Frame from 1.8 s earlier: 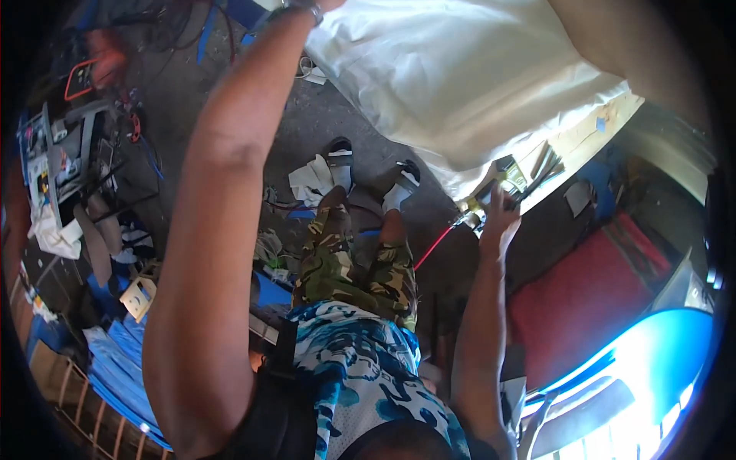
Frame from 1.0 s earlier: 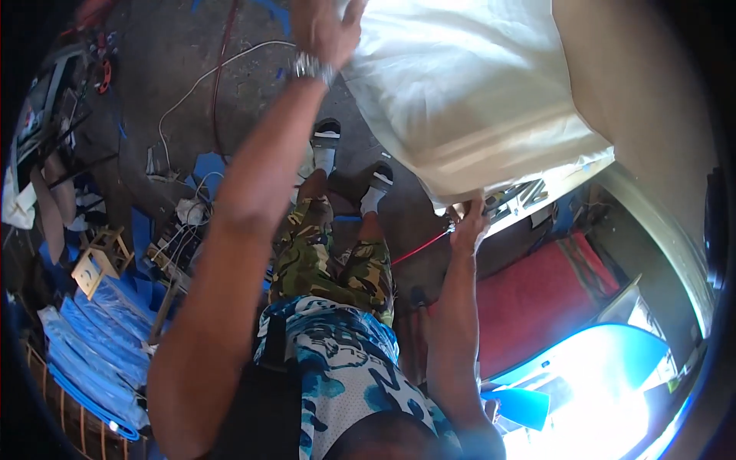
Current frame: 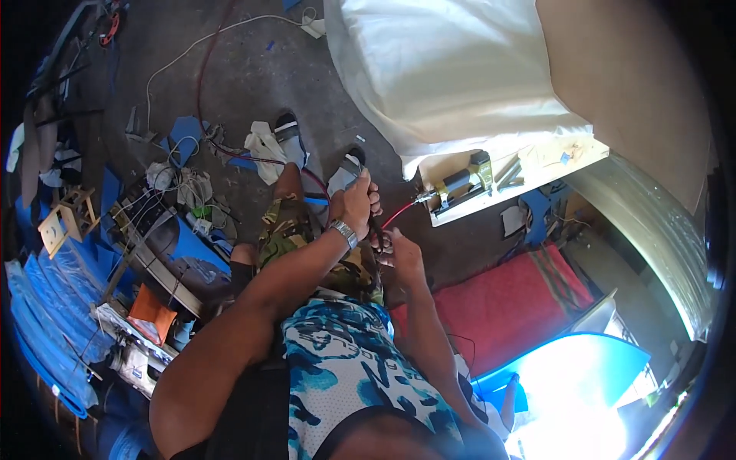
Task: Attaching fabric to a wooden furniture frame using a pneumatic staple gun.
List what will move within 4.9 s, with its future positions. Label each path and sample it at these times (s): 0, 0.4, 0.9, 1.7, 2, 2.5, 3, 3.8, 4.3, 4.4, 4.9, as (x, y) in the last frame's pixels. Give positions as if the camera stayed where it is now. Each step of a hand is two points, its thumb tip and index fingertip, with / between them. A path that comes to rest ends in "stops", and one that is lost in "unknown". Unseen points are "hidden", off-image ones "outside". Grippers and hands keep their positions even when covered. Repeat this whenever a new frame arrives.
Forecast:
large metal scissors: (378, 233) (396, 244) (394, 245) (383, 193) (385, 176) (369, 151) (369, 101) (348, 52) (350, 21) (329, 22) outside
large white fabric sheet: (454, 69) (454, 69) (453, 88) (439, 83) (442, 83) (434, 54) (444, 57) (442, 47) (466, 56) (451, 55) (464, 57)
white fabric strip: hidden hidden hidden hidden hidden (332, 141) (326, 110) (290, 85) (306, 79) (291, 85) (268, 86)
left hand: (367, 173)/(375, 190) (378, 169)/(407, 189) (381, 147)/(383, 151) (356, 189)/(357, 192) (343, 190)/(345, 193) (321, 191)/(323, 198) (301, 190)/(302, 196) (264, 191)/(261, 191) (236, 187)/(236, 189) (226, 198)/(226, 200) (201, 226)/(199, 228)
right hand: (387, 233)/(378, 238) (390, 273)/(391, 278) (385, 272)/(396, 279) (367, 213)/(383, 215) (368, 202)/(384, 202) (356, 175)/(373, 177) (352, 128)/(372, 134) (324, 71)/(359, 82) (320, 44)/(348, 58) (304, 45)/(334, 56) (287, 7)/(310, 17)

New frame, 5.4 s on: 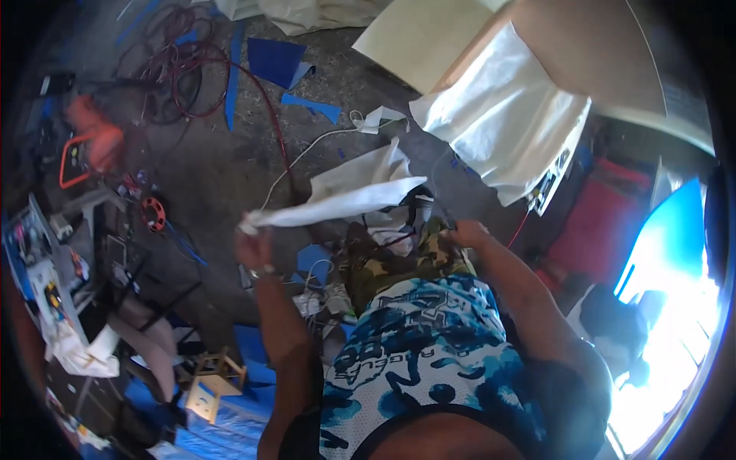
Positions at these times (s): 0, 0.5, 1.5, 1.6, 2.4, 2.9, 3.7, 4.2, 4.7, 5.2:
large metal scissors: (445, 217) (445, 235) (444, 279) (447, 280) (552, 159) (539, 135) (545, 116) stops
large white fabric sheet: (506, 115) (506, 115) (506, 115) (506, 115) (475, 96) (466, 97) (497, 101) (488, 103) (474, 97) (474, 93)
white fabric strip: (351, 190) (210, 198) outside outside hidden hidden hidden hidden hidden hidden
wooden chair frame: (554, 69) (554, 69) (554, 69) (554, 69) (554, 69) (554, 69) (554, 69) (554, 69) (554, 69) (519, 35)
left hand: (242, 226)/(244, 217) (179, 166)/(172, 157) outside (372, 9)/(347, 6) (357, 100)/(337, 93) (340, 108)/(320, 110) (403, 124)/(389, 120) (387, 106)/(373, 109) (374, 105)/(359, 102) (400, 80)/(380, 72)
right hand: (442, 233)/(455, 229) (439, 294)/(443, 293) (425, 276)/(418, 288) (426, 279)/(422, 292) (541, 158)/(543, 168) (528, 143)/(531, 146) (513, 196)/(518, 196) (503, 205)/(500, 206) (494, 205)/(494, 206) (501, 166)/(497, 169)

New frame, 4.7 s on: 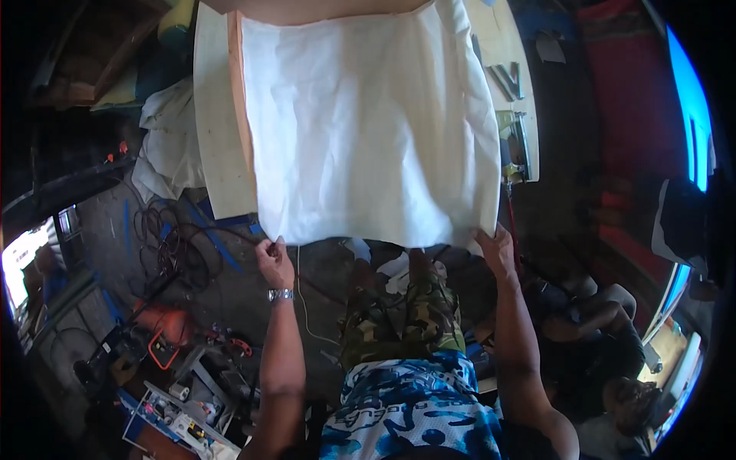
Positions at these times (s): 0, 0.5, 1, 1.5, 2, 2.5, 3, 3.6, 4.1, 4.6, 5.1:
large white fabric sheet: (370, 132) (369, 127) (381, 164) (370, 55) (383, 45) (372, 71) (366, 135) (368, 120) (367, 97) (362, 88) (350, 125)
wooden chair frame: (339, 14) (342, 14) (356, 86) (363, 76) (357, 12) (355, 64) stops
left hand: (283, 239)/(276, 242) (284, 202)/(271, 202) (163, 232)/(164, 234) (102, 69)/(93, 40) (132, 142)/(136, 47) (83, 66)/(101, 45) (63, 200)/(67, 176) (78, 191)/(80, 150) (73, 164)/(71, 115) (87, 80)/(97, 71) unknown
right hand: (472, 235)/(481, 227) (454, 187)/(459, 184) (588, 204)/(587, 200) (609, 15)/outside (608, 106)/(586, 19) (661, 98)/(645, 62) (675, 225)/(665, 194) (647, 188)/(650, 155) (663, 116)/(663, 95) (629, 18)/(613, 17) unknown

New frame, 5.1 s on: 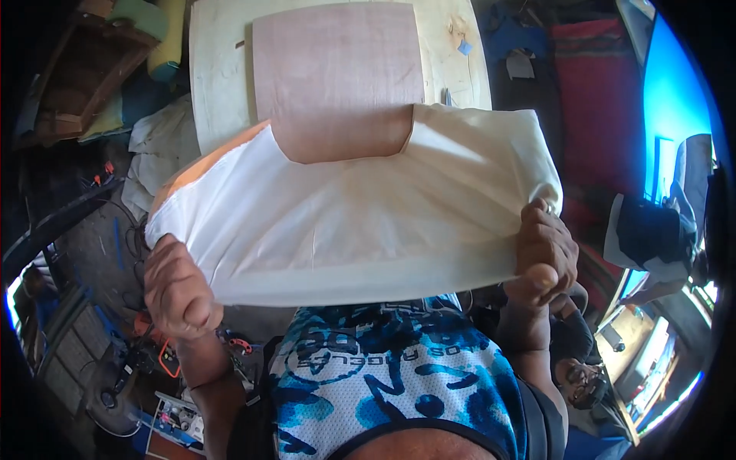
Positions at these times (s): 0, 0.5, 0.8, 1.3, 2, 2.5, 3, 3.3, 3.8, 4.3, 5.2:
large white fabric sheet: (357, 224) (356, 240) (365, 234) (365, 226) (356, 217) (369, 218) (350, 208) (346, 214) (348, 211) (352, 206) (356, 216)
left hand: (199, 296)/(199, 289) (252, 320)/(223, 263) (229, 261)/(223, 233) (221, 263)/(221, 238) (198, 258)/(210, 242) (329, 256)/(343, 215) (352, 287)/(368, 264) (354, 298)/(370, 277) (344, 295)/(362, 264) (355, 287)/(376, 251) (341, 286)/(360, 264)
right hand: (538, 274)/(525, 257) (477, 264)/(498, 243) (484, 225)/(487, 198) (489, 218)/(489, 207) (510, 222)/(507, 208) (509, 232)/(506, 220) (418, 294)/(409, 238) (422, 289)/(411, 266) (416, 282)/(410, 260) (411, 276)/(404, 255) (408, 280)/(400, 260)

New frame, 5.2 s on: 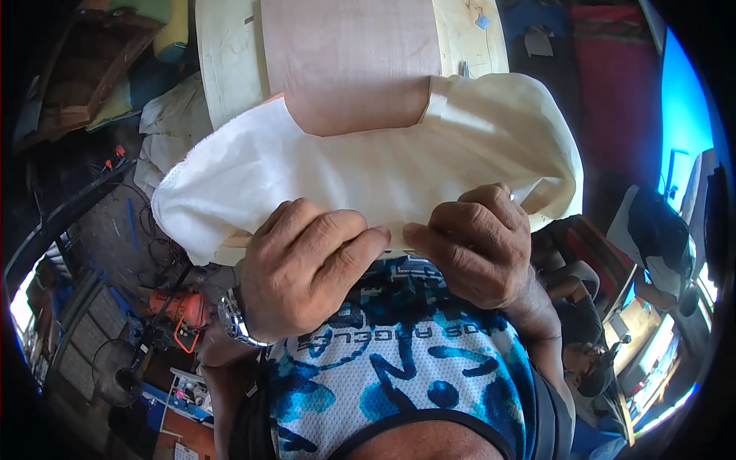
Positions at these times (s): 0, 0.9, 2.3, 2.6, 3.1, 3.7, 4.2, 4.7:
large white fabric sheet: (370, 178) (364, 190) (327, 161) (338, 153) (342, 151) (358, 152) (356, 154) (354, 159)
yellow pneumatic staple gun: hidden hidden (486, 175) (525, 302) (511, 274) (501, 276) (486, 284) (484, 278)
left hand: (353, 254)/(374, 230) (351, 267)/(363, 253) (319, 195)/(338, 186) (356, 203)/(371, 188) (380, 206)/(404, 193) (371, 213)/(400, 198) (375, 220)/(391, 210) (377, 226)/(376, 214)
right hand: (425, 250)/(418, 226) (431, 269)/(415, 253) (478, 199)/(482, 201) (488, 357)/(484, 313) (472, 340)/(476, 308) (476, 343)/(466, 313) (450, 364)/(455, 310) (479, 323)/(474, 293)

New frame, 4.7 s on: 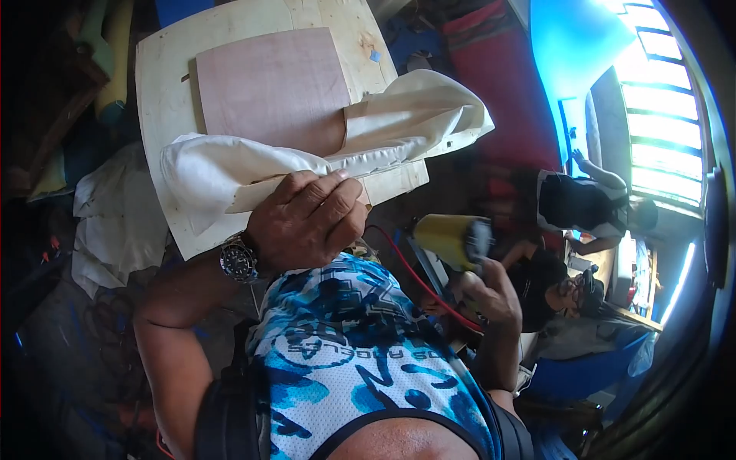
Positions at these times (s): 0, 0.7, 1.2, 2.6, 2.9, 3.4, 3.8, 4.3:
large white fabric sheet: (330, 162) (351, 164) (323, 181) (404, 170) (403, 173) (399, 173) stops
yellow pneumatic staple gun: (451, 244) (397, 193) hidden hidden hidden hidden hidden hidden
left hand: (359, 215)/(358, 200) (182, 264)/(186, 231) (134, 227)/(108, 186) (337, 257)/(355, 228) (334, 251)/(348, 229) (374, 249)/(378, 214) (347, 266)/(367, 235) (333, 247)/(355, 221)
right hand: (466, 276)/(447, 265) (376, 188)/(378, 183) (388, 213)/(386, 207) (417, 250)/(415, 210) (425, 243)/(426, 199) (421, 255)/(414, 222) (416, 261)/(409, 226) (409, 246)/(410, 215)

